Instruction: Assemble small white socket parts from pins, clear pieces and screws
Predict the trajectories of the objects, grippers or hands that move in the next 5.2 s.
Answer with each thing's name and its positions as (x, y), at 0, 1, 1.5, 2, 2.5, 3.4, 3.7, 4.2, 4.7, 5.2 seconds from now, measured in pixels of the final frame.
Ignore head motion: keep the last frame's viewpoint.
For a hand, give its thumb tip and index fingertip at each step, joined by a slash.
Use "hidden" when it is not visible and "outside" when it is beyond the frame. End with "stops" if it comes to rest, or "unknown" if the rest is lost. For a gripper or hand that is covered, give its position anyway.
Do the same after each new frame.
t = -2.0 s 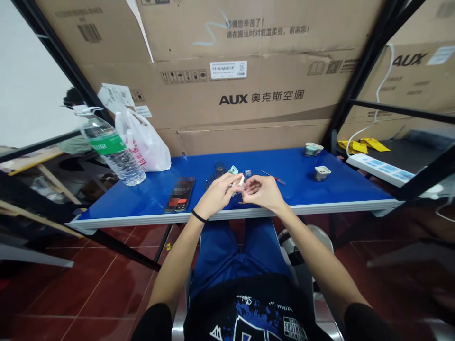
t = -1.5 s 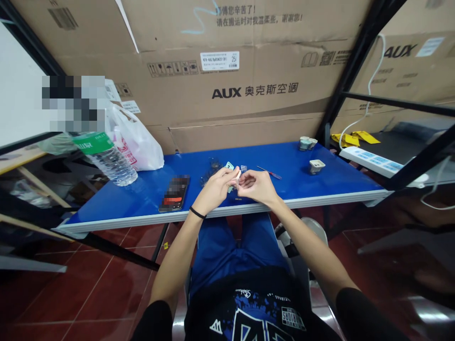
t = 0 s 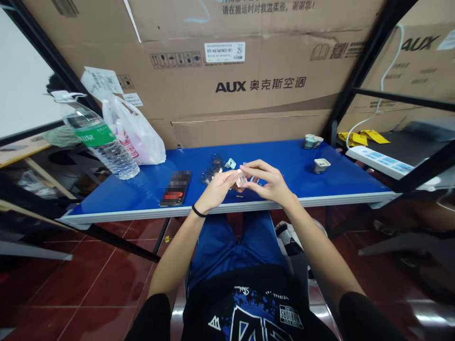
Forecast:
left hand: (242, 173)/(247, 184) (243, 174)/(251, 180) (241, 176)/(231, 170) (243, 182)/(241, 158) (245, 186)/(245, 161) (242, 185)/(244, 163) (241, 186)/(243, 163) (244, 187)/(246, 166) (244, 185)/(246, 166) (241, 186)/(244, 171)
right hand: (245, 185)/(239, 169) (247, 196)/(239, 174) (250, 194)/(252, 164) (251, 177)/(251, 173) (249, 188)/(248, 183) (246, 185)/(245, 182) (246, 184)/(246, 184) (249, 186)/(247, 185) (247, 187)/(248, 185) (240, 188)/(242, 189)

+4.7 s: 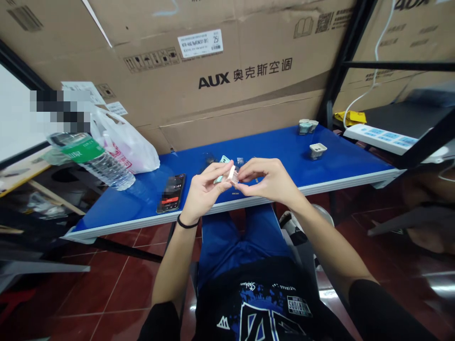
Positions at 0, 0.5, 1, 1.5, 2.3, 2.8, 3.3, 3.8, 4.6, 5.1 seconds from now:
pinkish-white socket part: (232, 175) (230, 179) (228, 178) (222, 180) (200, 185) (203, 183) (199, 186) stops
cream-white socket part: (318, 149) (318, 149) (318, 149) (318, 149) (318, 149) (314, 148) (251, 172) (243, 176) stops
smoky clear plastic cover: (316, 154) (316, 154) (316, 154) (316, 154) (316, 154) (312, 155) (244, 176) (237, 180) stops
left hand: (233, 184)/(234, 163) (232, 185)/(234, 168) (232, 180)/(235, 168) (226, 182)/(227, 165) (207, 193)/(199, 185) (211, 191)/(202, 179) (252, 192)/(244, 165) (244, 186)/(244, 171) stops
right hand: (237, 186)/(238, 183) (231, 187)/(235, 187) (230, 187)/(234, 185) (230, 185)/(232, 183) (345, 117)/(334, 125) (308, 149)/(313, 143) (246, 173)/(246, 164) (239, 185)/(242, 172) (242, 184)/(244, 172) (238, 181)/(242, 171)

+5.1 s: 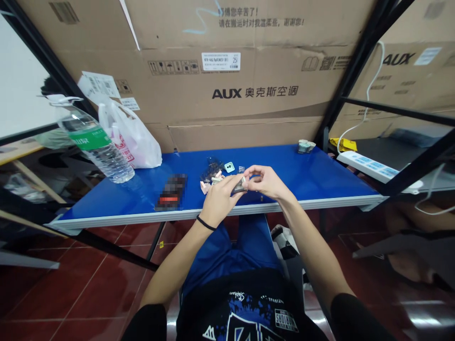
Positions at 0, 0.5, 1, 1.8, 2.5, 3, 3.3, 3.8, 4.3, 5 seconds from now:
cream-white socket part: (244, 183) (244, 183) (250, 180) (254, 177) (255, 180) (251, 184) (247, 185) (236, 183) (227, 193) (223, 199)
smoky clear plastic cover: (237, 187) (237, 186) (233, 181) (192, 189) (198, 183) hidden hidden hidden hidden (200, 185)
small red-handled screwdriver: hidden hidden hidden hidden hidden hidden hidden hidden (266, 174) (247, 180)
left hand: (243, 191)/(245, 176) (244, 191)/(246, 176) (237, 187)/(240, 174) (194, 202)/(199, 187) (202, 194)/(200, 170) (243, 191)/(243, 174) (246, 196)/(245, 178) (243, 191)/(240, 171) (233, 200)/(230, 184) (228, 207)/(226, 192)
right hand: (241, 187)/(244, 179) (241, 188)/(245, 179) (250, 185)/(253, 175) (257, 187)/(256, 170) (258, 183)/(252, 172) (257, 182)/(243, 176) (253, 186)/(238, 178) (237, 179)/(237, 187) (272, 178)/(275, 180) (259, 162)/(258, 168)

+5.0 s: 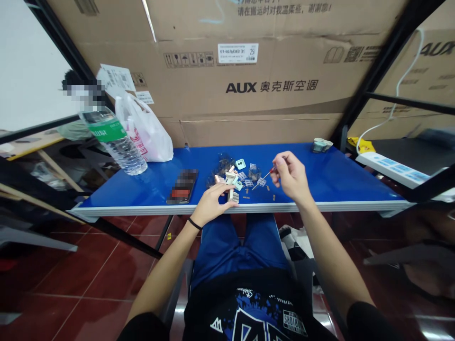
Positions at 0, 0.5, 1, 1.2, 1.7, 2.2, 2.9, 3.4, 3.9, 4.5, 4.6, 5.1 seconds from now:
small red-handled screwdriver: (264, 177) (246, 185) stops
right hand: (275, 158)/(273, 165) (252, 171)/(251, 177) (251, 171)/(251, 175) (250, 171)/(251, 176) (248, 173)/(255, 179) (248, 173)/(254, 179) (247, 177)/(253, 176) (246, 177)/(248, 172) (248, 176)/(248, 168) (247, 181)/(243, 169) stops

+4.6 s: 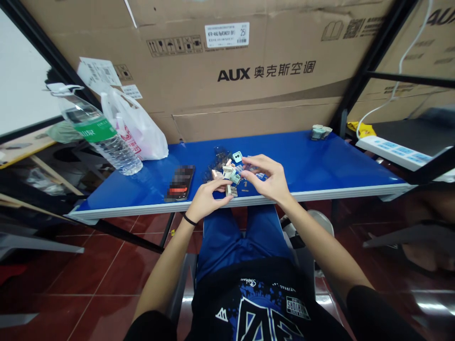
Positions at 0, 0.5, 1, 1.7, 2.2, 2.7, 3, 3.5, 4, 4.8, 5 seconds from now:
small red-handled screwdriver: (242, 176) (243, 176) (246, 175) (260, 163) (254, 170) (245, 176) (244, 177) (243, 177) stops
right hand: (243, 173)/(241, 161) (243, 171)/(242, 159) (248, 168)/(245, 154) (261, 157)/(260, 151) (256, 163)/(255, 154) (246, 170)/(243, 163) (247, 169)/(244, 164) (240, 177)/(244, 164) (242, 175)/(245, 168) (242, 174)/(237, 163) (238, 179)/(239, 165)

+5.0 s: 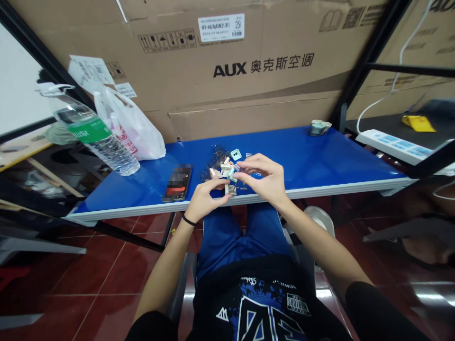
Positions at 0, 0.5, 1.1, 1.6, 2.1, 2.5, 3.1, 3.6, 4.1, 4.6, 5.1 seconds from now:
small red-handled screwdriver: (237, 174) (237, 176) (237, 175) (239, 175) (238, 175) (238, 175) (241, 175) (244, 173) (256, 162) stops
right hand: (235, 178)/(236, 164) (239, 173)/(234, 162) (235, 176)/(235, 162) (242, 171)/(236, 154) (237, 174)/(232, 156) (237, 174)/(233, 161) (242, 169)/(234, 160) (247, 163)/(240, 156) (258, 156)/(251, 149) stops

